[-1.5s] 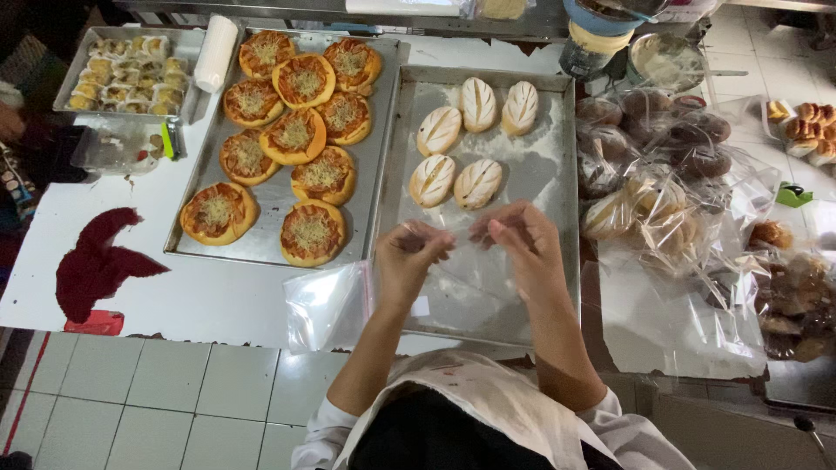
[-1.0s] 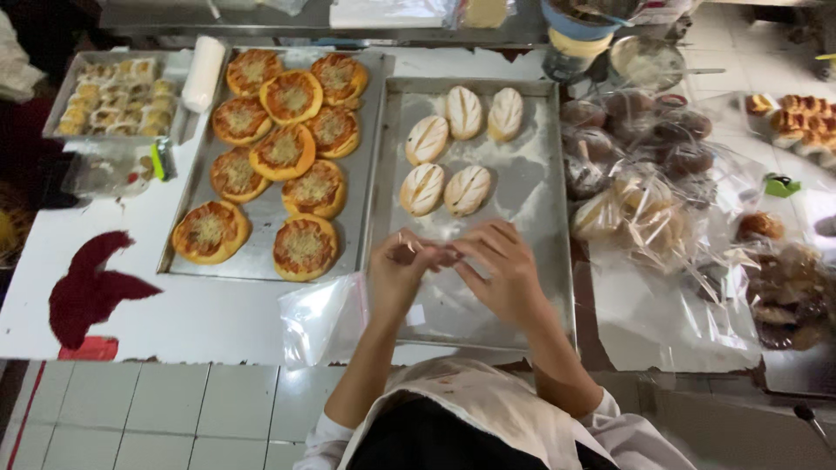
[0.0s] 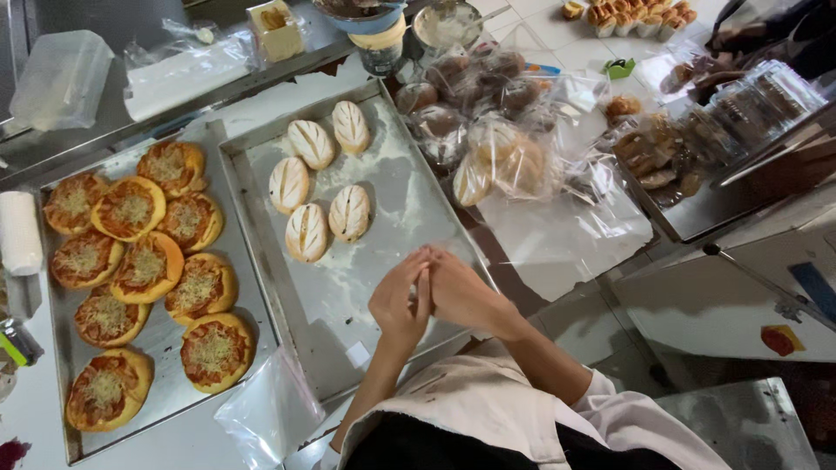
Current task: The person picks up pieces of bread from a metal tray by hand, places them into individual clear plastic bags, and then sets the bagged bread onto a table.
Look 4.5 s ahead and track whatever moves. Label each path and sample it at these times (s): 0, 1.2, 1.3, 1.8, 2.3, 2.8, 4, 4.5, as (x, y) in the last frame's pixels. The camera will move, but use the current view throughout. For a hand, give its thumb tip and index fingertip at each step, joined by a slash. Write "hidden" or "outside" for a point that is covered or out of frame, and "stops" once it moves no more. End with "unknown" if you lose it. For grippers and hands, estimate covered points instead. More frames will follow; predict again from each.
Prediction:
oval flour-dusted scored bread: (349, 211) (349, 211) (349, 211) (349, 211) (351, 218) (346, 225) (390, 254) (391, 258)
clear plastic bag: (441, 277) (439, 290) (426, 295) (328, 294) (320, 290) (320, 306) (355, 291) (364, 279)
left hand: (423, 269)/(424, 262) (432, 304)/(425, 281) (415, 303)/(410, 291) (324, 309)/(317, 308) (321, 305)/(310, 306) (307, 311)/(302, 311) (334, 286)/(331, 284) (352, 280)/(346, 273)
right hand: (416, 299)/(419, 288) (427, 334)/(404, 304) (421, 341)/(409, 320) (369, 212)/(362, 176) (379, 227)/(354, 189) (361, 236)/(355, 196) (421, 226)/(402, 229) (421, 230)/(401, 237)

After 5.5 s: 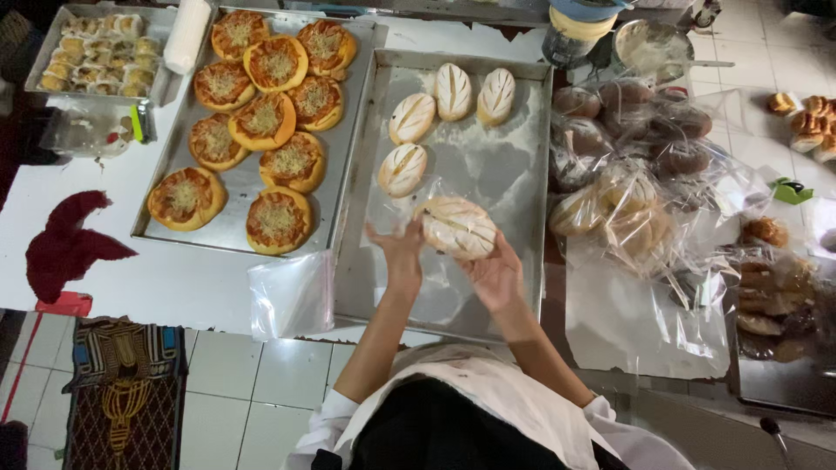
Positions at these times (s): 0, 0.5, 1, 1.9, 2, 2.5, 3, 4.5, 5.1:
oval flour-dusted scored bread: (458, 227) (436, 216) (446, 209) (718, 288) (759, 262) (712, 253) (724, 254) stops
clear plastic bag: (453, 225) (438, 217) (446, 212) (718, 292) (758, 268) (710, 259) (723, 260) stops
stack of shiny clear plastic bags: hidden hidden hidden hidden hidden hidden hidden (248, 309) (127, 309)
left hand: (417, 220)/(373, 219) (423, 230)/(412, 203) (459, 248)/(436, 210) (519, 330)/(526, 312) (510, 322)/(516, 306) (495, 308)/(503, 296) (497, 307)/(504, 297) (205, 300)/(203, 294) (150, 305)/(88, 359)
right hand: (502, 231)/(478, 219) (475, 246)/(472, 222) (488, 239)/(492, 215) (759, 360)/(757, 339) (795, 334)/(794, 305) (743, 279)/(741, 273) (722, 336)/(715, 335) (500, 230)/(492, 211) (533, 228)/(523, 213)

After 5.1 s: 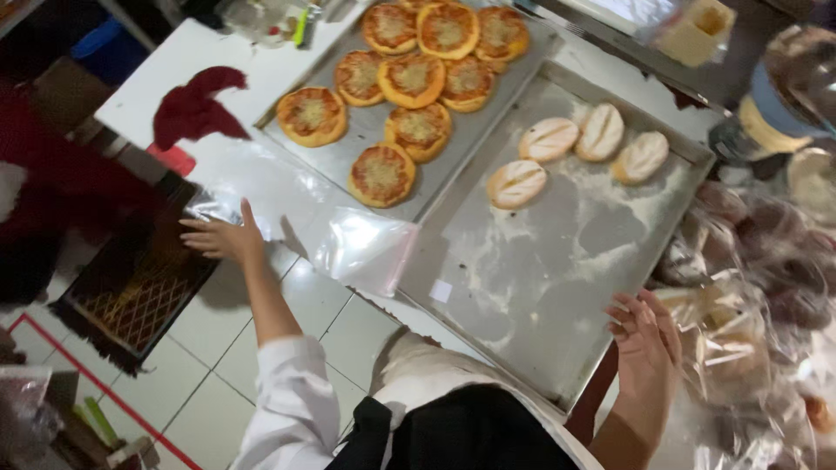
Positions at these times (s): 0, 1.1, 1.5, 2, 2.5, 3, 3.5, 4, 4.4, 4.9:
clear plastic bag: hidden (388, 248) (365, 260) (420, 257) (561, 330) (580, 344) (574, 347) (580, 350) (575, 349) (565, 345)
stack of shiny clear plastic bags: (242, 196) (296, 213) stops
left hand: (251, 197)/(187, 218) (393, 250)/(397, 244) (404, 264)/(395, 270) (444, 263)/(432, 262) (560, 294)/(563, 284) (571, 309)/(578, 306) (566, 318)/(567, 313) (566, 331)/(572, 327) (565, 325)/(574, 323) (560, 312)/(558, 314)
right hand: (650, 315)/(644, 294) (669, 354)/(661, 332) (666, 358)/(661, 337) (655, 349)/(647, 327) (598, 331)/(596, 326) (612, 341)/(609, 335) (617, 348)/(614, 340) (618, 337)/(621, 340) (603, 339)/(609, 334) (598, 340)/(598, 332)

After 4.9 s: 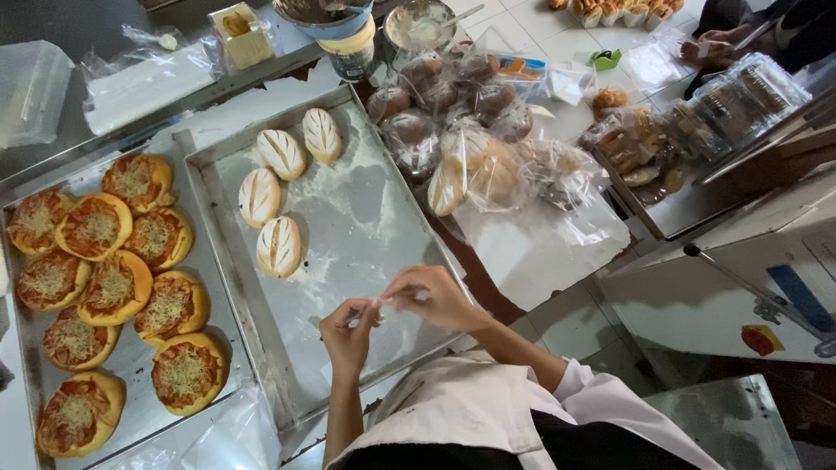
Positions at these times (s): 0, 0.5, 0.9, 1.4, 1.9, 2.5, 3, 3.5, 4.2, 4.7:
clear plastic bag: (395, 321) (396, 325) (396, 327) (387, 318) (399, 333) (394, 327) (401, 323) (377, 314) (360, 337) (276, 347)
left hand: (374, 302)/(376, 305) (380, 305)/(380, 306) (387, 317)/(388, 307) (362, 304)/(362, 308) (358, 299)/(375, 308) (376, 301)/(371, 300) (388, 315)/(383, 307) (413, 335)/(415, 314) (332, 327)/(329, 315) (259, 356)/(257, 352)
right hand: (392, 301)/(389, 295) (395, 300)/(397, 297) (382, 300)/(382, 294) (385, 294)/(380, 285) (384, 336)/(365, 308) (402, 321)/(394, 304) (378, 353)/(374, 337) (386, 359)/(353, 316) (369, 353)/(345, 341) (314, 249)/(286, 206)

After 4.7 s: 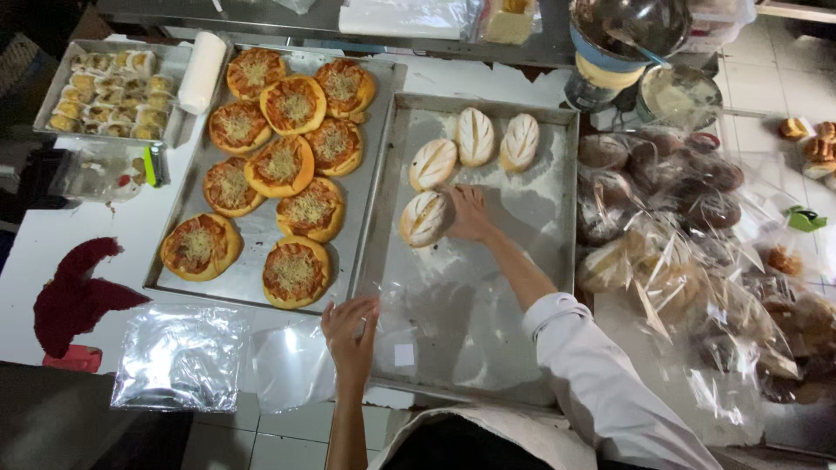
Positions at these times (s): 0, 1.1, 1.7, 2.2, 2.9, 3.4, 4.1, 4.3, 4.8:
oval flour-dusted scored bread: (423, 218) (401, 227) (400, 241) (437, 252) (540, 270) (528, 300) (550, 292) (553, 311) (521, 337)
clear plastic bag: (392, 311) (388, 318) (385, 319) (381, 337) (471, 344) (457, 342) (444, 343) (431, 331) (458, 332)
left hand: (375, 310)/(374, 304) (373, 306)/(374, 300) (366, 312)/(364, 305) (351, 328)/(350, 318) (471, 363)/(463, 353) (491, 348)/(478, 345) (437, 322)/(433, 318) (409, 317)/(407, 310) (431, 318)/(428, 310)
right hand: (444, 234)/(445, 184) (423, 248)/(418, 204) (407, 268)/(409, 224) (440, 276)/(459, 236) (528, 297)/(583, 265) (521, 316)/(560, 298) (539, 314)/(588, 271) (555, 339)/(585, 279) (522, 366)/(548, 304)

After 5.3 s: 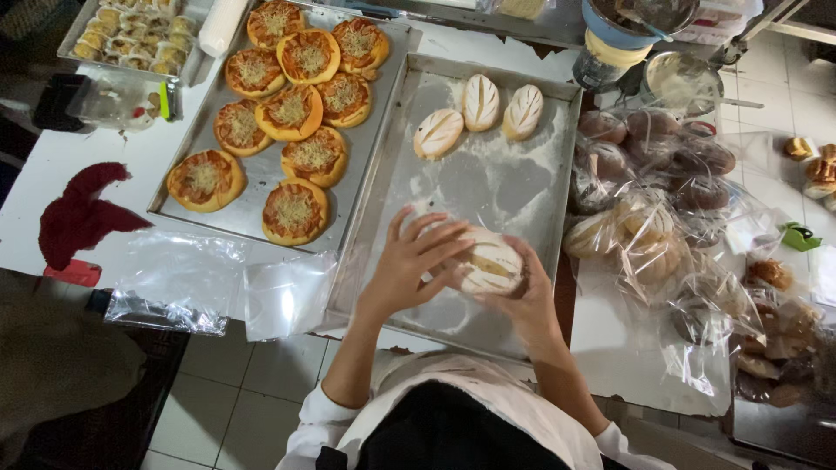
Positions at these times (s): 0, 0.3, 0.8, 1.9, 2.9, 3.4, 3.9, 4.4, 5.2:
oval flour-dusted scored bread: (483, 264) (490, 252) (473, 249) (618, 335) (570, 297) stops
clear plastic bag: (464, 261) (475, 246) (472, 249) (618, 340) (573, 303) stops
clear plastic bag: hidden hidden hidden hidden (286, 294) (449, 289) (456, 281) (495, 281) (336, 240)
left hand: (454, 267)/(462, 240) (400, 251)/(353, 230) (444, 252)/(439, 226) (418, 266)/(424, 260) (328, 274)/(328, 277) (404, 255)/(431, 265) (428, 266)/(419, 264) (321, 253)/(322, 249) (171, 287)/(176, 282)
right hand: (478, 296)/(503, 239) (481, 288)/(522, 240) (485, 280)/(517, 244) (619, 364)/(630, 355) (596, 325)/(603, 313) (475, 313)/(487, 261) (491, 264)/(489, 260) (549, 255)/(542, 257) (351, 220)/(347, 204)

